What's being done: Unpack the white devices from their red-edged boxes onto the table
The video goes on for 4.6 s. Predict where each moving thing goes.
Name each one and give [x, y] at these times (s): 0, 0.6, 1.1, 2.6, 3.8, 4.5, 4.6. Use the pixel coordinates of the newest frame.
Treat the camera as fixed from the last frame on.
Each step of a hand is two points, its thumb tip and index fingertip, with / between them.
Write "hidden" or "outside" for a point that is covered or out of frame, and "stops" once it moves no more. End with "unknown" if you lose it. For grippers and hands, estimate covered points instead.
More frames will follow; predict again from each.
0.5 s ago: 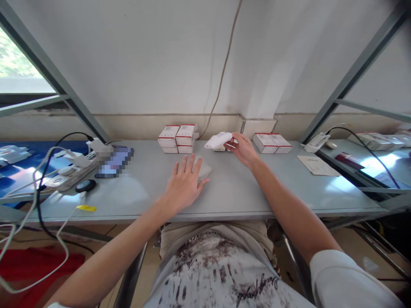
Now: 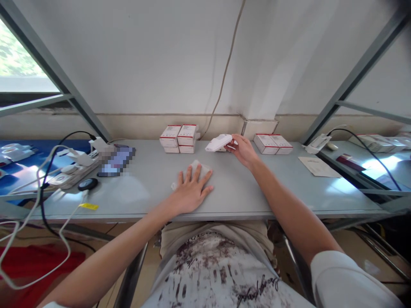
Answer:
white device: [219, 142] [220, 146] [220, 150] [223, 162] stops
left hand: [213, 187]/[211, 171] [209, 177]/[212, 166] [212, 184]/[216, 169] [220, 169]/[219, 162] [215, 147]/[217, 145] [215, 151]/[216, 151] [215, 150]/[216, 151]
right hand: [231, 133]/[235, 143] [229, 134]/[233, 143] [229, 139]/[234, 146] [228, 147]/[227, 154] [258, 141]/[264, 135] [258, 147]/[267, 141] [257, 147]/[266, 140]

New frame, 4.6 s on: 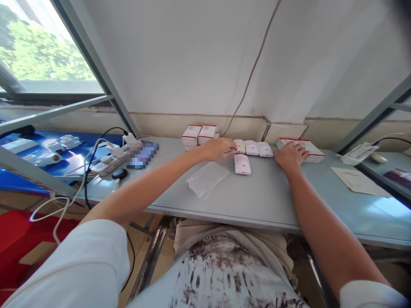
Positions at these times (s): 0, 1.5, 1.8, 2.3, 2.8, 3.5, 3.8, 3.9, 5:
pile of clear plastic sleeves: [207, 179] [200, 161] [201, 162] [209, 162] [210, 163] [212, 168] [215, 171] stops
red-edged white box: [286, 145] [286, 145] [286, 145] [286, 145] [286, 147] [287, 138] [277, 128] [274, 130] [236, 144]
left hand: [235, 152]/[236, 153] [209, 156]/[208, 157] [203, 173]/[207, 154] [213, 172]/[211, 157] [205, 178]/[201, 154] [222, 155]/[217, 153] [231, 154]/[228, 155] [231, 154]/[229, 154] [229, 145]/[229, 140]
right hand: [281, 152]/[292, 145] [285, 151]/[292, 146] [287, 151]/[291, 146] [278, 152]/[294, 144] [276, 149]/[293, 143] [277, 142]/[296, 134] [270, 138]/[291, 120] [268, 139]/[290, 120] [251, 133]/[250, 141]

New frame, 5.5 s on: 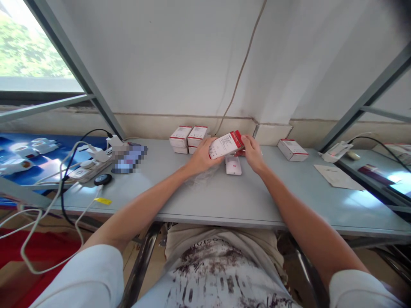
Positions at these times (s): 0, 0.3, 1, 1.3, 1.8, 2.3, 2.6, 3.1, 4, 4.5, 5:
red-edged white box: [225, 145] [223, 145] [218, 141] [223, 145] [225, 147] [222, 144] [226, 143] [177, 115] [181, 125] stops
white device: hidden hidden hidden hidden hidden [241, 139] [247, 137] [251, 140] [256, 144] [252, 144] [246, 142]
clear plastic sleeve: hidden hidden hidden hidden hidden [244, 138] [250, 136] [253, 139] [258, 143] [255, 142] [249, 140]
left hand: [224, 159]/[221, 141] [223, 158]/[218, 139] [219, 154]/[212, 134] [222, 157]/[217, 136] [222, 158]/[220, 137] [221, 155]/[217, 136] [217, 155]/[222, 138] [187, 126]/[170, 116] [166, 126]/[175, 132] [168, 123]/[174, 130] [193, 130]/[179, 117]
right hand: [242, 134]/[239, 141] [241, 139]/[242, 137] [237, 140]/[236, 140] [238, 140]/[234, 135] [237, 141]/[238, 144] [243, 135]/[240, 139] [257, 130]/[256, 137] unknown

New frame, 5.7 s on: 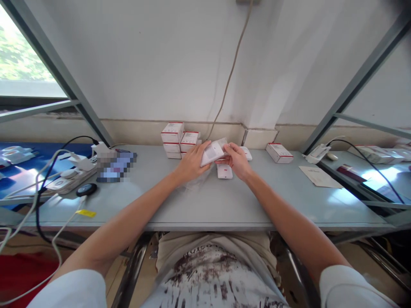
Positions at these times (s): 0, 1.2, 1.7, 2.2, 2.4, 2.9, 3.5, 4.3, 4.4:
white device: [212, 153] [208, 151] [208, 150] [212, 147] [217, 144] [225, 142] [235, 141] [239, 165] [240, 165]
clear plastic sleeve: [216, 151] [214, 151] [214, 151] [213, 149] [214, 149] [212, 152] [208, 160] [201, 175] [203, 174]
left hand: [210, 162]/[211, 143] [211, 161]/[208, 143] [212, 162]/[210, 143] [211, 158]/[212, 141] [211, 158]/[212, 143] [205, 150]/[206, 143] [205, 153]/[204, 153] [202, 174]/[209, 164] [205, 179]/[210, 167]
right hand: [223, 143]/[226, 151] [219, 150]/[219, 148] [217, 149]/[220, 156] [224, 143]/[226, 152] [232, 138]/[233, 147] [240, 135]/[242, 144] [250, 133]/[249, 142] [239, 154]/[242, 157] [238, 153]/[242, 157]

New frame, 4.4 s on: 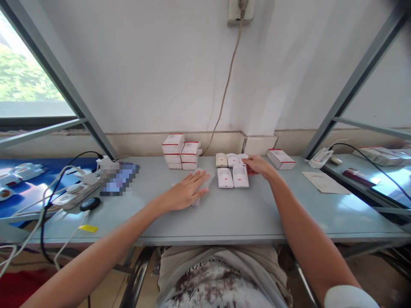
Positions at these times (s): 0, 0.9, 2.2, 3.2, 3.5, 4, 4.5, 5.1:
red-edged white box: [281, 159] [281, 159] [277, 152] [216, 155] [208, 160] [206, 161] [202, 159] [206, 163]
left hand: [206, 190]/[211, 176] [208, 192]/[211, 177] [207, 166]/[206, 158] [210, 168]/[206, 160] [196, 152]/[201, 156] [197, 151]/[201, 157] [194, 150]/[198, 154] [198, 153]/[198, 157]
right hand: [239, 161]/[244, 165] [245, 158]/[247, 166] [267, 157]/[285, 149] [222, 156]/[226, 144] [223, 154]/[223, 155] [226, 157]/[223, 159] [223, 157]/[223, 162] [219, 163]/[221, 161]

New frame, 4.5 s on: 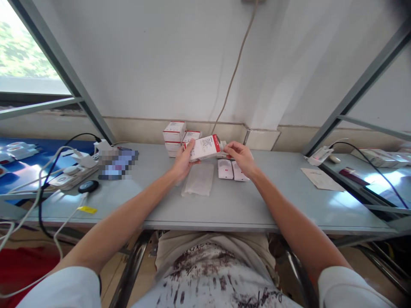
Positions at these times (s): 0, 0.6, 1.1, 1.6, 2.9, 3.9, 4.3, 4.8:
red-edged white box: [204, 148] [208, 153] [206, 150] [208, 151] [214, 144] [190, 132] stops
white device in clear sleeve: hidden [228, 150] [230, 145] [231, 144] [241, 138] stops
left hand: [196, 139]/[200, 144] [201, 142]/[200, 146] [199, 140]/[198, 145] [199, 143]/[198, 143] [208, 162]/[202, 140] [196, 144]/[188, 133] [186, 144]/[184, 131] [179, 139]/[177, 127]
right hand: [225, 148]/[225, 153] [220, 154]/[223, 152] [234, 138]/[233, 145] [228, 143]/[226, 151] [255, 136]/[251, 144] stops

